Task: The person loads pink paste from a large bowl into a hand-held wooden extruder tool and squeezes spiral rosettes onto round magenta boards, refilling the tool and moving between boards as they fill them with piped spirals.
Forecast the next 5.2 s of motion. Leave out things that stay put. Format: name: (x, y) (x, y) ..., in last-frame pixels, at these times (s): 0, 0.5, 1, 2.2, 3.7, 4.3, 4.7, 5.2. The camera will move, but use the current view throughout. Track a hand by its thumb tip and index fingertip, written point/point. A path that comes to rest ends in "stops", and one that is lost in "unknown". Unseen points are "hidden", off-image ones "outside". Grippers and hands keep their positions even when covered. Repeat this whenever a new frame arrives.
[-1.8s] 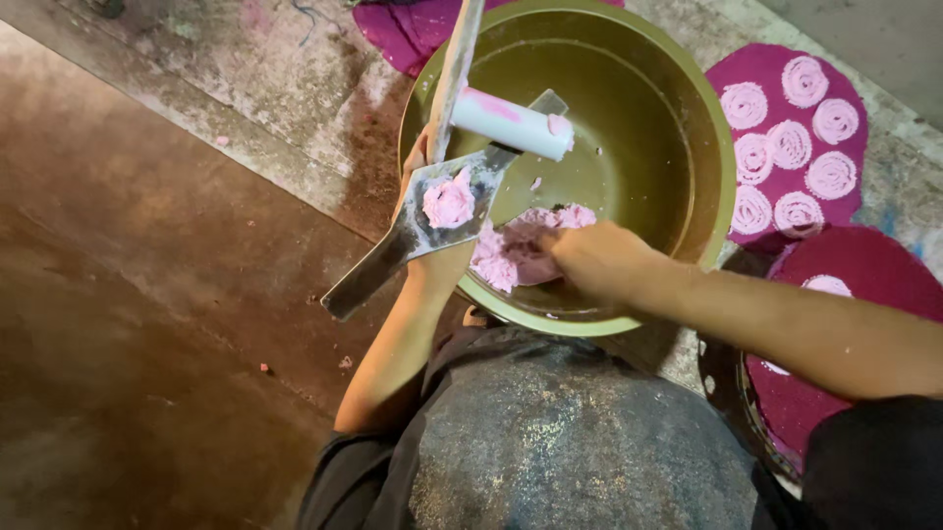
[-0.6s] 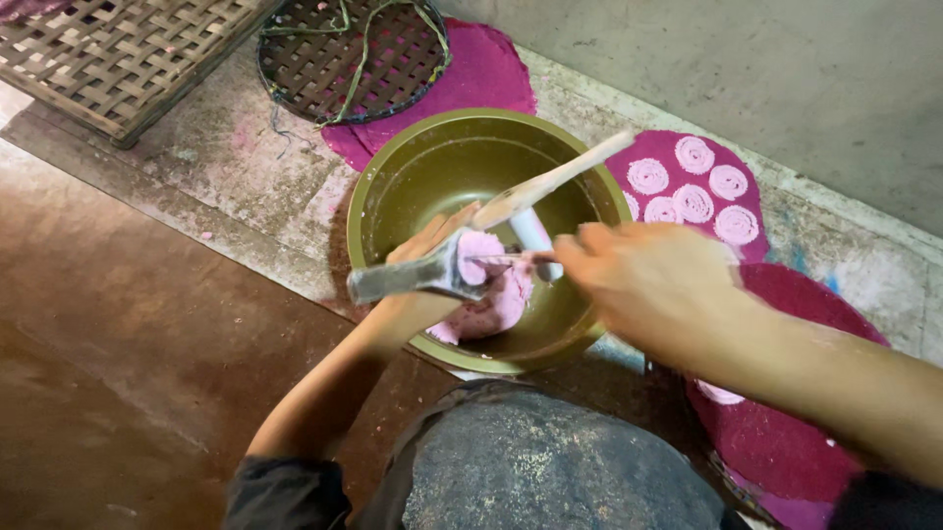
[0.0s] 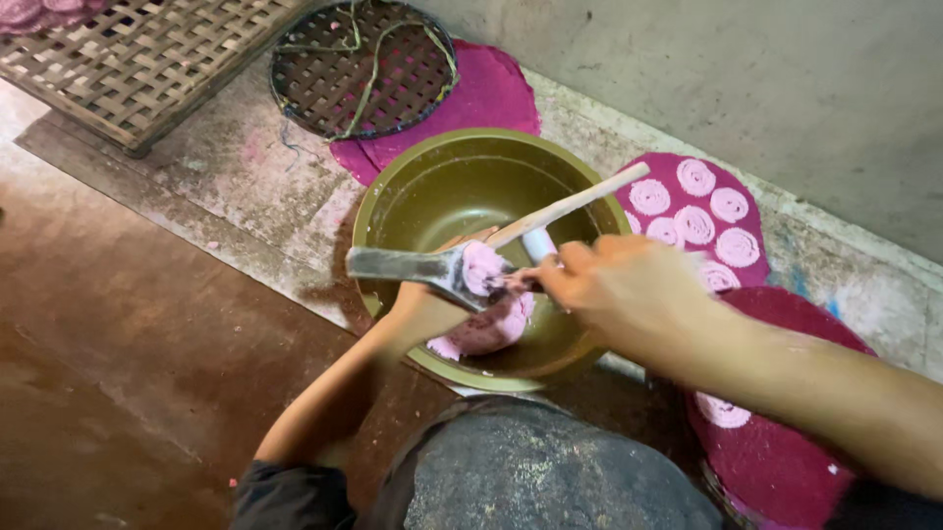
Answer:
wooden extruder press with orange barrel: (479, 258) (484, 262) (472, 256) (422, 181) (582, 395) outside outside (877, 517)
thin metal knife: (523, 278) (509, 292) (531, 277) (497, 288) hidden (527, 355) stops
round tray covered with dark magenta mesh: (788, 405) (788, 405) (788, 405) (788, 405) (788, 405) (765, 422) (791, 455) (829, 458)
left hand: (503, 292)/(494, 247) (490, 286)/(493, 241) (494, 282)/(477, 212) (443, 213)/(379, 154) (586, 402)/(604, 357) (647, 412)/(641, 368) (731, 362)/(724, 326) (827, 403)/(855, 383)
right hand: (591, 299)/(560, 271) (549, 303)/(541, 283) (615, 313)/(591, 284) (532, 324)/(522, 300) (635, 512)/(594, 432) outside outside outside

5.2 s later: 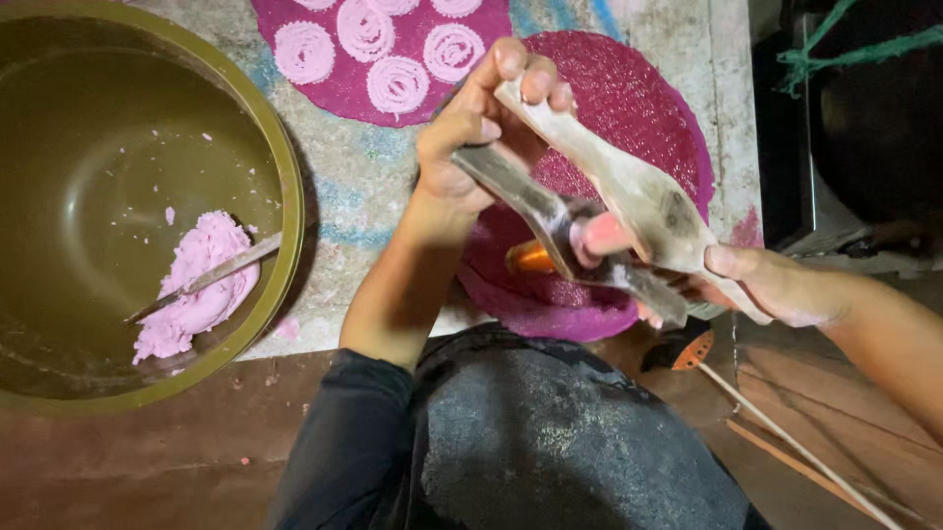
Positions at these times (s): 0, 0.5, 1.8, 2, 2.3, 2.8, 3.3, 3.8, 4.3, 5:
wooden extruder press with orange barrel: (607, 224) (578, 204) (545, 177) (575, 199) (571, 156) (609, 167) (652, 180) (696, 164) (706, 208) (739, 194)
left hand: (488, 139)/(507, 90) (431, 88)/(452, 87) (376, 28)/(415, 34) (418, 65)/(451, 68) (408, 4)/(444, 25) (457, 17)/(497, 29) (548, 217)/(550, 198) (554, 160)/(562, 157) (496, 176)/(494, 167) (263, 167)/(236, 163)
right hand: (704, 249)/(633, 280) (657, 231)/(627, 284) (624, 213)/(610, 270) (655, 230)/(643, 296) (638, 187)/(629, 244) (687, 204)/(678, 264) (745, 232)/(678, 264) (780, 228)/(683, 212) (769, 285)/(659, 251) (800, 269)/(696, 231)

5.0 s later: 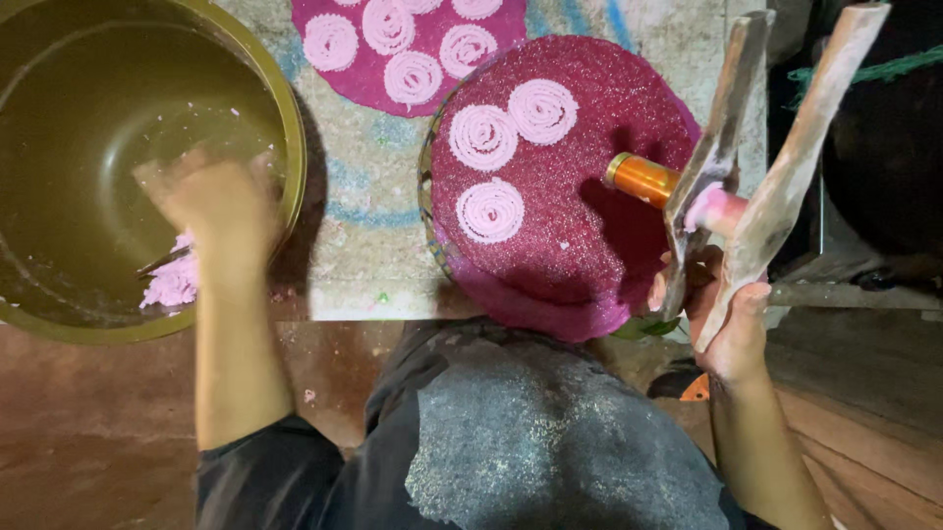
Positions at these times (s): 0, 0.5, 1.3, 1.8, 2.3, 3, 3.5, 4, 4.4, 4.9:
wooden extruder press with orange barrel: (718, 211) (718, 225) (600, 232) (628, 234) (656, 226) (752, 271) (781, 286) (753, 245) (774, 265) (765, 257)
left hand: (266, 154)/(244, 150) (483, 195)/(496, 178) (491, 93)/(520, 136) (492, 72)/(535, 118) (548, 126)/(592, 144) (592, 244)/(610, 227) (292, 142)/(315, 139) (733, 321)/(810, 288) (742, 327)/(773, 304) (736, 310)/(780, 295)
right hand: (770, 290)/(678, 247) (769, 313)/(685, 252) (652, 271)/(639, 307) (681, 274)/(662, 309) (719, 278)/(688, 307) (780, 343)/(695, 296) (778, 321)/(716, 356) (737, 275)/(687, 351) (747, 294)/(699, 351) (751, 293)/(687, 323)

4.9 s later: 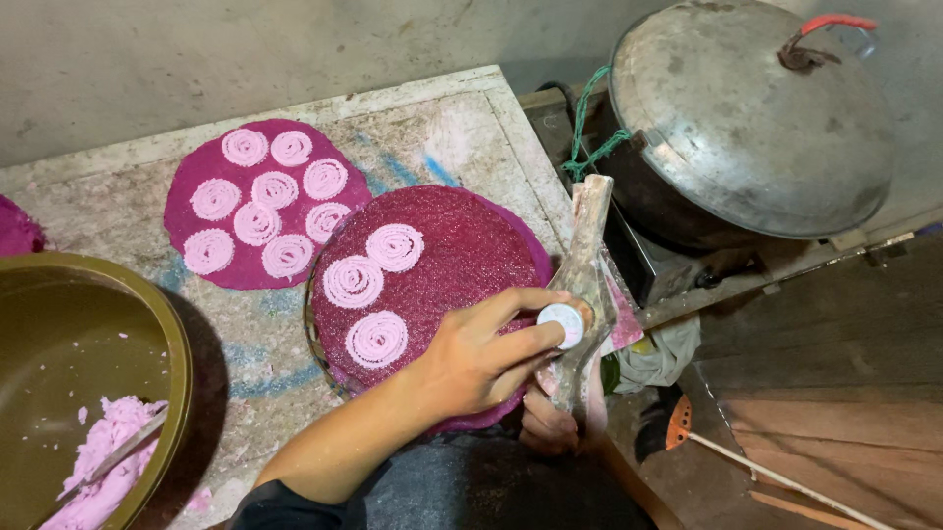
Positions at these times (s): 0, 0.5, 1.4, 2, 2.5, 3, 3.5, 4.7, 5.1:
wooden extruder press with orange barrel: (581, 305) (510, 319) (476, 320) (489, 303) (480, 301) (476, 299) (451, 303) (508, 245) (554, 286)
left hand: (551, 355)/(561, 332) (369, 252)/(443, 208) (338, 248)/(372, 272) (349, 228)/(384, 252) (347, 230)/(379, 252) (346, 228)/(377, 249) (326, 228)/(356, 247) (420, 293)/(425, 270) (425, 328)/(422, 318)
right hand: (592, 335)/(547, 378) (581, 329)/(549, 360) (533, 337)/(540, 362) (551, 319)/(569, 353) (538, 316)/(566, 355) (534, 313)/(562, 353) (510, 317)/(514, 347) (556, 275)/(542, 293) (606, 334)/(561, 329)

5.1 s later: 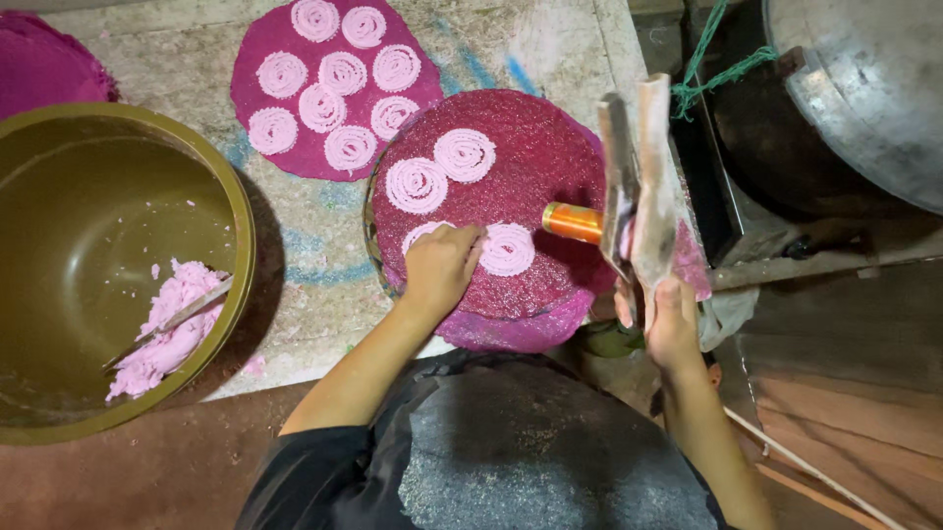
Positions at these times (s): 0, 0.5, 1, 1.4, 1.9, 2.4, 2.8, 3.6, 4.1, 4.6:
wooden extruder press with orange barrel: (631, 221) (687, 236) (710, 251) (638, 235) (129, 235) (95, 219) (93, 187) (74, 402) (46, 354) (146, 306)
left hand: (483, 243)/(481, 234) (482, 235)/(491, 217) (474, 213)/(492, 183) (243, 302)/(213, 300) outside outside (75, 252)/(94, 210) (97, 410)/(123, 360) outside/(3, 334) (143, 373)/(161, 343)
right hand: (680, 280)/(626, 269) (729, 303)/(667, 281) (753, 302)/(665, 304) (660, 270)/(626, 329) (231, 208)/(285, 243) (126, 219)/(191, 202) (122, 185)/(192, 211) (53, 383)/(146, 333) (158, 225)/(138, 222) (70, 333)/(10, 362)

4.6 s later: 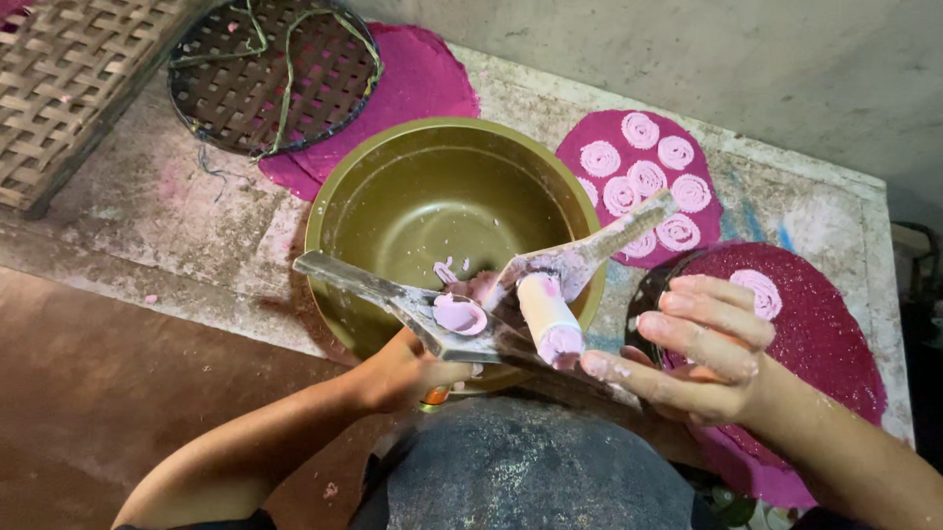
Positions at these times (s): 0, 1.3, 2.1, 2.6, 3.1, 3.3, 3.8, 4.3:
wooden extruder press with orange barrel: (494, 317) (351, 316) (447, 292) (364, 244) (377, 207) (357, 211) (417, 270) (406, 261)
thin metal knife: hidden (482, 317) (516, 301) (473, 251) (463, 241) (444, 274) (445, 283) (431, 272)
left hand: (470, 372)/(483, 350) (400, 345)/(385, 332) (445, 306)/(425, 248) (394, 253)/(386, 243) (399, 231)/(340, 173) (379, 221)/(312, 164) (428, 288)/(413, 225) (413, 269)/(413, 220)
right hand: (604, 358)/(593, 369) (531, 337)/(497, 313) (569, 299)/(553, 296) (535, 283)/(508, 252) (493, 273)/(481, 249) (464, 288)/(449, 260) (487, 301)/(471, 278) (465, 291)/(460, 275)

